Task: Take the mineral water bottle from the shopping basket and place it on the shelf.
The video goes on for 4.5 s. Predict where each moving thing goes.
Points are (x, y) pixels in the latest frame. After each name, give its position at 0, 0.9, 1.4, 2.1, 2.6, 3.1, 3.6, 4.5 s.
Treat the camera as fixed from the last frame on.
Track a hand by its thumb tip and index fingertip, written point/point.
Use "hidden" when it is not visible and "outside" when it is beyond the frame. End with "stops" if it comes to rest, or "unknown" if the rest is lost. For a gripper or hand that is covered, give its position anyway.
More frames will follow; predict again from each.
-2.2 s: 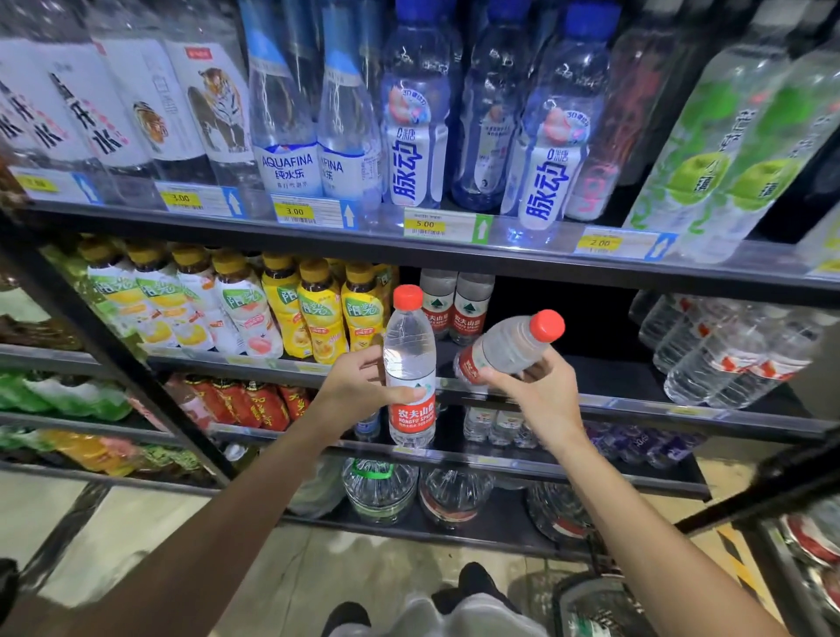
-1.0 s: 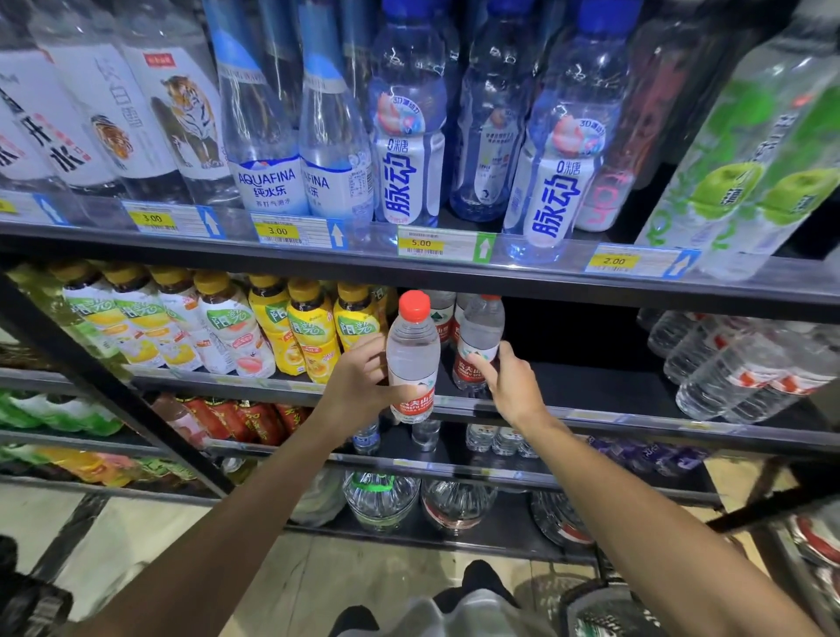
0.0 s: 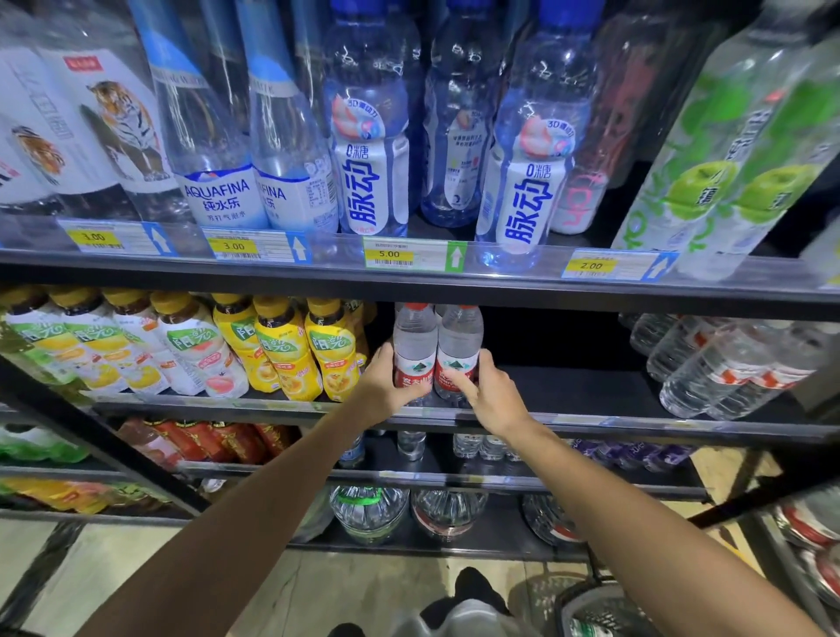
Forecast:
left hand: (426, 389)/(411, 354) (422, 373)/(399, 357) (406, 452)/(407, 393) outside outside outside outside outside
right hand: (446, 371)/(466, 363) (437, 375)/(452, 359) (476, 444)/(499, 392) outside outside outside outside outside

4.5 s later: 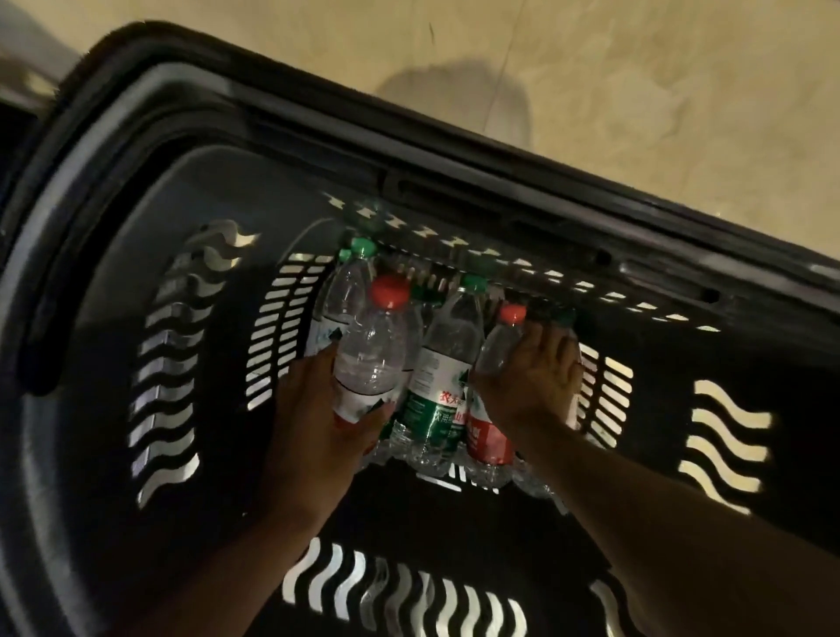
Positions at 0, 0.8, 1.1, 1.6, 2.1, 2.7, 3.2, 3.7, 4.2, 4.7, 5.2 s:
red-capped water bottle: (371, 352) (356, 425) hidden hidden hidden hidden hidden hidden hidden hidden hidden
red-capped water bottle: (495, 394) (525, 455) hidden hidden hidden hidden hidden hidden hidden hidden hidden
left hand: (395, 407)/(359, 348) (382, 508)/(343, 416) unknown
right hand: (470, 364)/(530, 319) (496, 502)/(523, 423) unknown

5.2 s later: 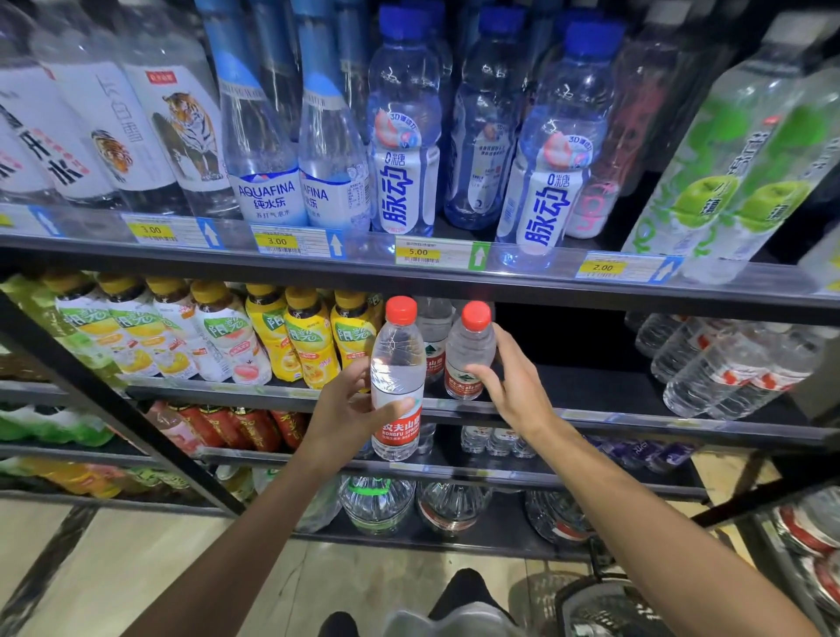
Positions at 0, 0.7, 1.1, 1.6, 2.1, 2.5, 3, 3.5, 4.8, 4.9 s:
red-capped water bottle: (398, 380) (412, 375) (426, 351) (434, 349) (438, 348) (433, 350) (429, 349) (431, 345) (455, 361) (455, 361)
red-capped water bottle: (469, 351) (480, 351) (479, 350) (478, 350) (480, 349) (479, 350) (479, 349) (471, 346) (498, 364) (498, 364)
left hand: (407, 402)/(396, 364) (422, 397)/(410, 362) (435, 378)/(421, 336) (444, 377)/(428, 336) (448, 373)/(432, 331) (441, 374)/(425, 339) (437, 394)/(422, 346) (428, 387)/(417, 348) outside/(670, 591) outside
right hand: (468, 359)/(478, 322) (483, 356)/(487, 344) (472, 361)/(484, 348) (466, 374)/(483, 357) (467, 374)/(483, 359) (467, 374)/(482, 358) (459, 395)/(481, 354) (460, 396)/(459, 359) outside outside

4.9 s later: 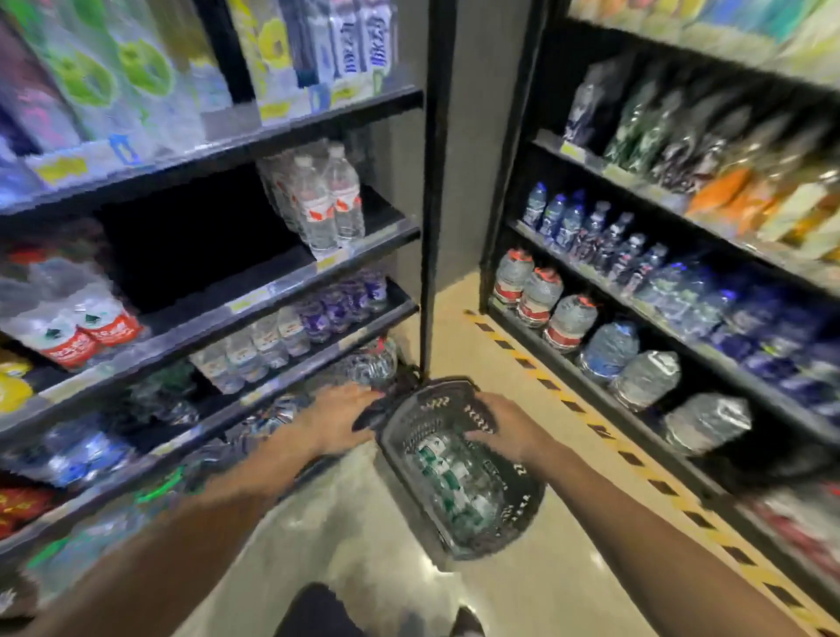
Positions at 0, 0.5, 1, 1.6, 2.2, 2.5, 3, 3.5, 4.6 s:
green-capped water bottle: hidden hidden (461, 466) (461, 466) (460, 475) (450, 459) (431, 347) (382, 330) (118, 367)
green-capped water bottle: hidden hidden (486, 469) (482, 497) (481, 494) (480, 479) (477, 373) (453, 345) (218, 343)
left hand: (378, 428)/(380, 386) (441, 426)/(446, 410) (441, 457)/(447, 445) (442, 474)/(447, 459) (455, 485)/(450, 471) (446, 471)/(445, 463) (426, 370)/(426, 359) (393, 365)/(369, 342) (154, 407)/(112, 371)
right hand: (463, 437)/(470, 405) (535, 452)/(541, 443) (478, 487)/(487, 480) (470, 502)/(481, 499) (471, 494)/(486, 492) (469, 479)/(481, 480) (462, 378)/(475, 371) (445, 362)/(451, 334) (209, 382)/(212, 336)

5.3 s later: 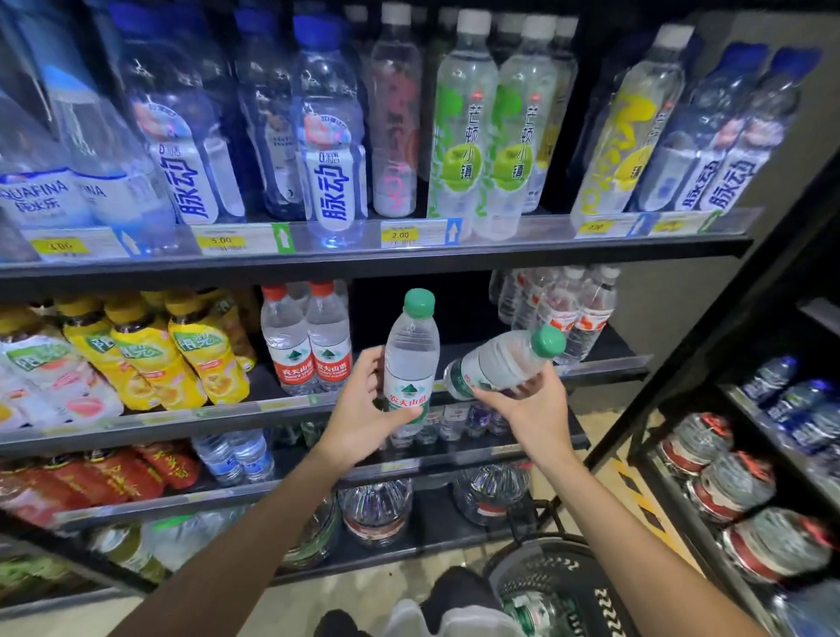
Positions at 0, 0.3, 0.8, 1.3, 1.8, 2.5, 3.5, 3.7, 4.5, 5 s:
green-capped water bottle: (409, 368) (412, 342) (410, 329) (425, 314) (421, 313) (415, 291) (423, 292) stops
green-capped water bottle: (499, 364) (479, 322) (462, 308) (461, 309) (460, 308) (445, 290) stops
left hand: (422, 416)/(400, 355) (426, 384)/(401, 331) (423, 360)/(400, 315) (433, 339)/(409, 308) (425, 349)/(400, 329) (415, 316)/(398, 304) (458, 395)/(440, 346) (486, 455)/(473, 394) outside (562, 626)/(569, 601)
right hand: (475, 394)/(506, 358) (460, 349)/(486, 319) (457, 327)/(480, 288) (462, 328)/(475, 342) (447, 334)/(469, 337) (441, 311)/(453, 305) (471, 387)/(479, 358) (509, 461)/(519, 423) outside outside

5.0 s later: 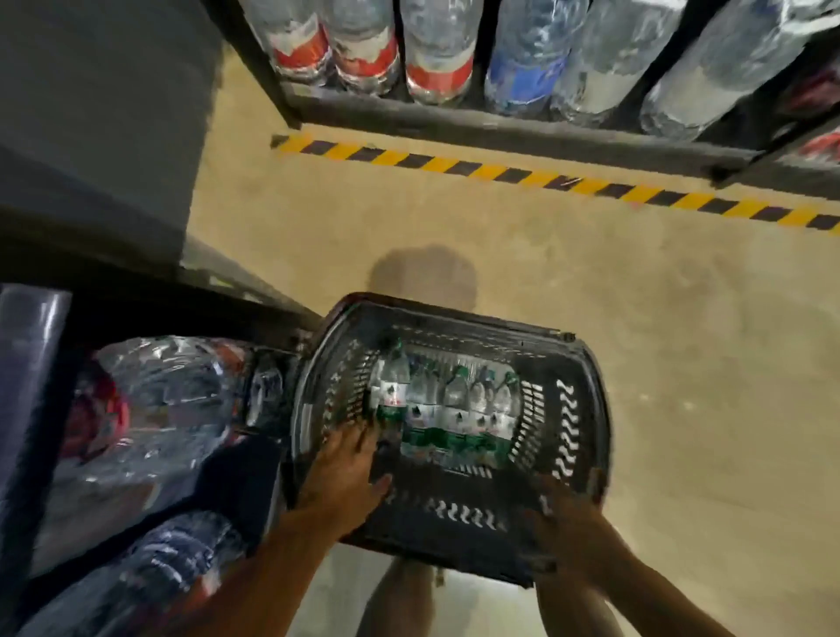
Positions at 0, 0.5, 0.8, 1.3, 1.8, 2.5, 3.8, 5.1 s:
green-capped water bottle: (392, 387) (394, 387) (394, 402) (394, 417) (392, 432) hidden hidden hidden
green-capped water bottle: (454, 412) (454, 412) (454, 412) (455, 418) (483, 436) outside hidden hidden
left hand: (391, 466)/(373, 416) (403, 411)/(393, 391) (404, 423)/(393, 414) (401, 432)/(390, 418) (406, 458)/(390, 446) unknown
right hand: (525, 513)/(527, 479) (480, 452)/(480, 432) (481, 458)/(482, 438) (436, 432)/(465, 425) (465, 462)/(474, 459) outside unknown

